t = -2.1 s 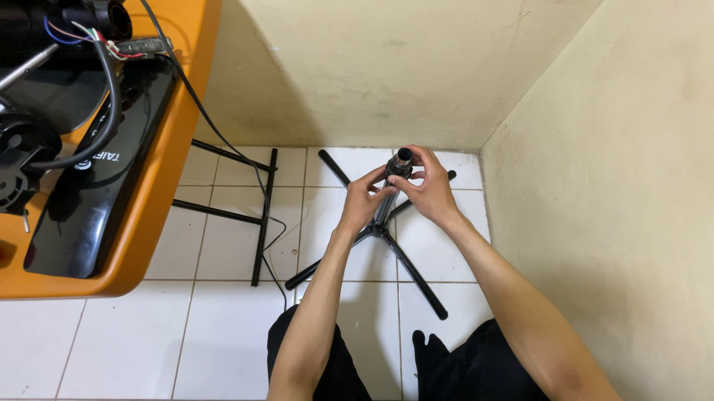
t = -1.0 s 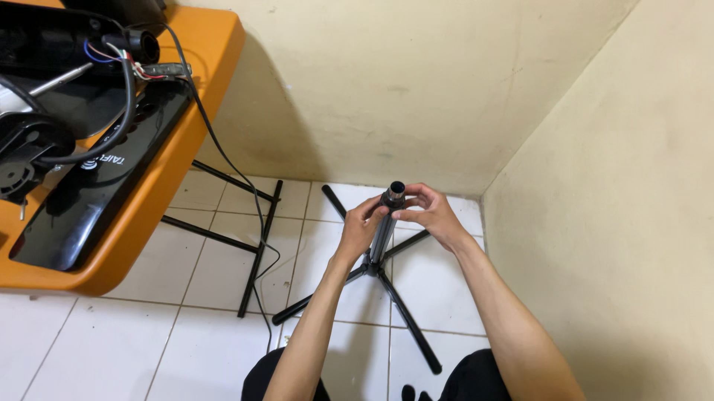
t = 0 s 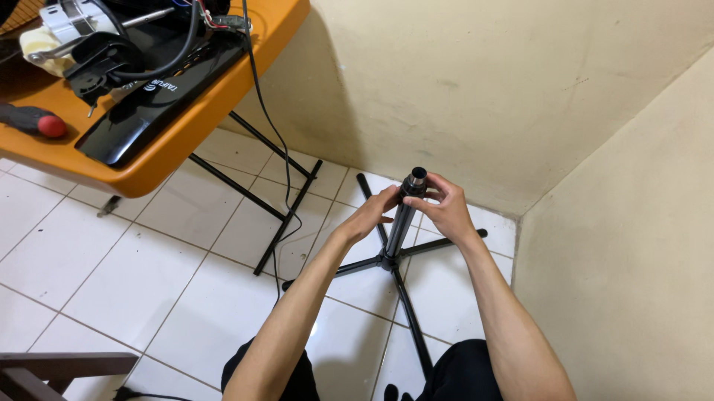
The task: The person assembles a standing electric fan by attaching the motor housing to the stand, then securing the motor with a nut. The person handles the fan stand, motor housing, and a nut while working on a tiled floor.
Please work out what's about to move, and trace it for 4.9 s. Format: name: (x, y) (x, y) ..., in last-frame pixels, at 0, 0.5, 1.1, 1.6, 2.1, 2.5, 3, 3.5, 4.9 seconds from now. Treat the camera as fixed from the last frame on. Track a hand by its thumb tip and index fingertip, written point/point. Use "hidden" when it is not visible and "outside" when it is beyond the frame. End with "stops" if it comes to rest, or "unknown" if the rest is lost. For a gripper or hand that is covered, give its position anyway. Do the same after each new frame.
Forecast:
left hand: (393, 183)/(405, 186) (382, 184)/(398, 191) (391, 201)/(402, 186) (404, 203)/(406, 181) (397, 200)/(398, 179) (398, 198)/(400, 177) (397, 199)/(402, 183) (402, 184)/(405, 168) (400, 182)/(401, 162)
right hand: (405, 199)/(412, 173) (395, 199)/(411, 176) (393, 199)/(408, 173) (402, 189)/(411, 166) (399, 187)/(408, 165) (400, 182)/(411, 163) (399, 186)/(420, 169) (416, 191)/(424, 170) (411, 190)/(421, 168)

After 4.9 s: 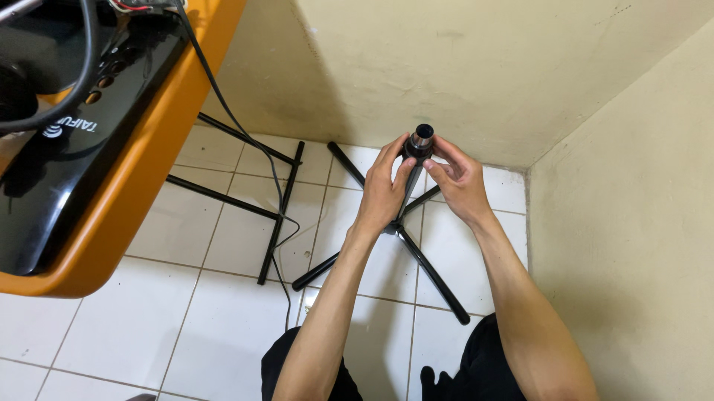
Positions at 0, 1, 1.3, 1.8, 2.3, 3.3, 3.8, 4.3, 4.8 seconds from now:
left hand: (413, 160)/(407, 134) (415, 161)/(411, 136) (413, 158)/(414, 134) (418, 160)/(419, 133) (429, 165)/(424, 130) (423, 163)/(421, 137) (415, 157)/(420, 132) (396, 164)/(410, 136) (416, 186)/(404, 156)
right hand: (426, 164)/(430, 134) (418, 167)/(432, 129) (418, 165)/(434, 129) (433, 153)/(438, 126) (436, 147)/(432, 129) (428, 148)/(430, 129) (411, 163)/(420, 139) (407, 167)/(413, 147) (411, 171)/(410, 148)

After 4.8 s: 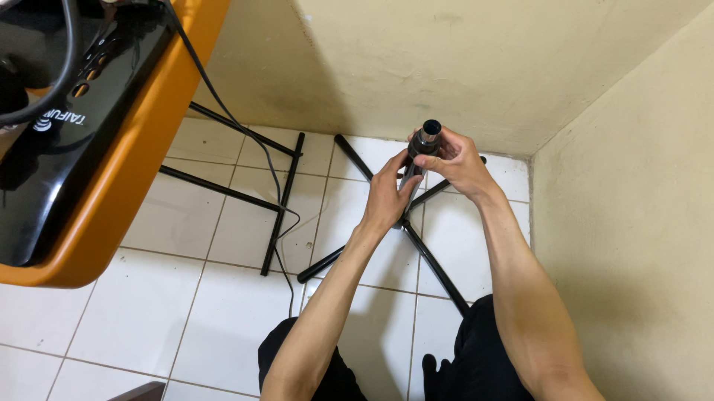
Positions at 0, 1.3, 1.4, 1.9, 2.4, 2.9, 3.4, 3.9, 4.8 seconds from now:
chrome extension tube: (431, 130) (431, 130) (431, 130) (436, 128) (436, 105) (452, 65) (463, 62) (470, 63) (465, 73)
left hand: (422, 176)/(410, 146) (426, 156)/(416, 121) (428, 154)/(419, 118) (435, 155)/(421, 121) (432, 154)/(423, 115) (432, 134)/(423, 117) (428, 123)/(431, 112) (431, 129)/(433, 116) (425, 148)/(422, 124)
right hand: (416, 161)/(415, 138) (444, 141)/(435, 123) (448, 140)/(435, 123) (437, 133)/(436, 114) (450, 77)/(450, 55) (507, 42)/(499, 11) (442, 152)/(442, 121) (427, 153)/(437, 116) (448, 152)/(447, 121)

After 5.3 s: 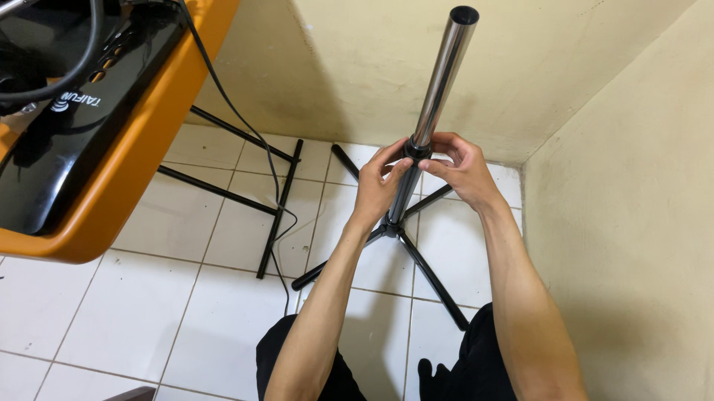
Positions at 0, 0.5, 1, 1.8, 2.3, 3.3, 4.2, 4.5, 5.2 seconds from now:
left hand: (411, 160)/(408, 138) (405, 158)/(405, 136) (407, 160)/(412, 147) (417, 183)/(406, 149) (420, 182)/(405, 156) (417, 185)/(408, 157) (419, 190)/(413, 158) (417, 188)/(411, 159) (390, 162)/(385, 131)
right hand: (423, 166)/(426, 140) (419, 167)/(422, 135) (415, 170)/(422, 133) (412, 164)/(418, 125) (410, 161)/(429, 129) (406, 156)/(423, 132) (410, 170)/(423, 136) (408, 165)/(424, 135) (446, 138)/(440, 120)

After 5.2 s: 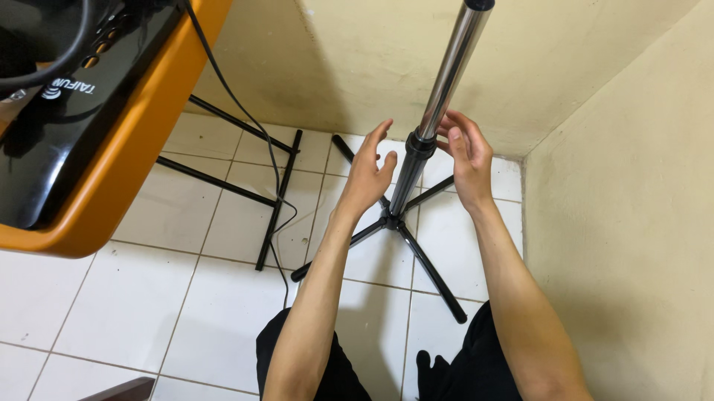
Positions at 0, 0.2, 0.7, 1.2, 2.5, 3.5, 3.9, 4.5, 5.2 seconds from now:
left hand: (394, 154)/(390, 121) (395, 132)/(389, 105) (391, 116)/(377, 89) unknown

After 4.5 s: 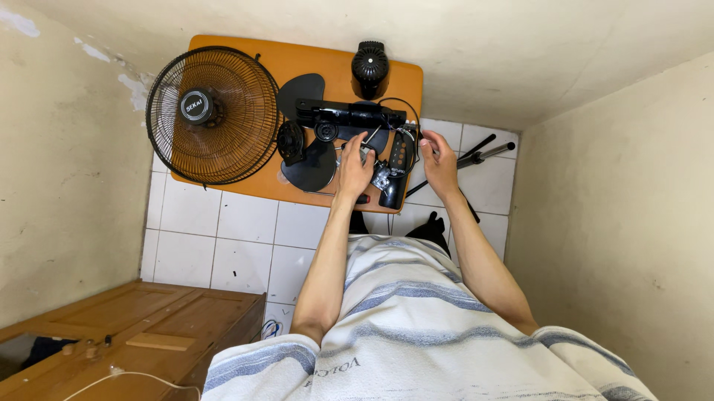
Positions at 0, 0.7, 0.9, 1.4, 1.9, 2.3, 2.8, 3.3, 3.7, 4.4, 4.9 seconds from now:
long black fan neck housing: (348, 114) (348, 114) (348, 114) (348, 114) (348, 114) (338, 121) (339, 125) (342, 124) (350, 123) (359, 106) (394, 81)
silver fan motor with black bracket: (366, 156) (366, 156) (366, 156) (365, 158) (364, 162) (357, 163) (356, 167) (358, 166) (357, 165) (355, 161) (352, 155)
left hand: (372, 152)/(364, 133) (372, 155)/(365, 136) (367, 156)/(358, 135) (363, 158)/(349, 138) (355, 145)/(336, 132) (363, 151)/(334, 142) (361, 163)/(328, 170) (361, 158)/(324, 164) (358, 160)/(326, 167) (359, 160)/(332, 165) (351, 158)/(327, 167)
right hand: (424, 143)/(424, 136) (419, 143)/(419, 143) (420, 144)/(420, 141) (420, 147)/(424, 139) (396, 137)/(407, 122) (366, 132)/(371, 107) (371, 131)/(364, 111) (368, 133)/(367, 110) (371, 136)/(374, 114) (379, 126)/(385, 107) (406, 110)/(419, 95)

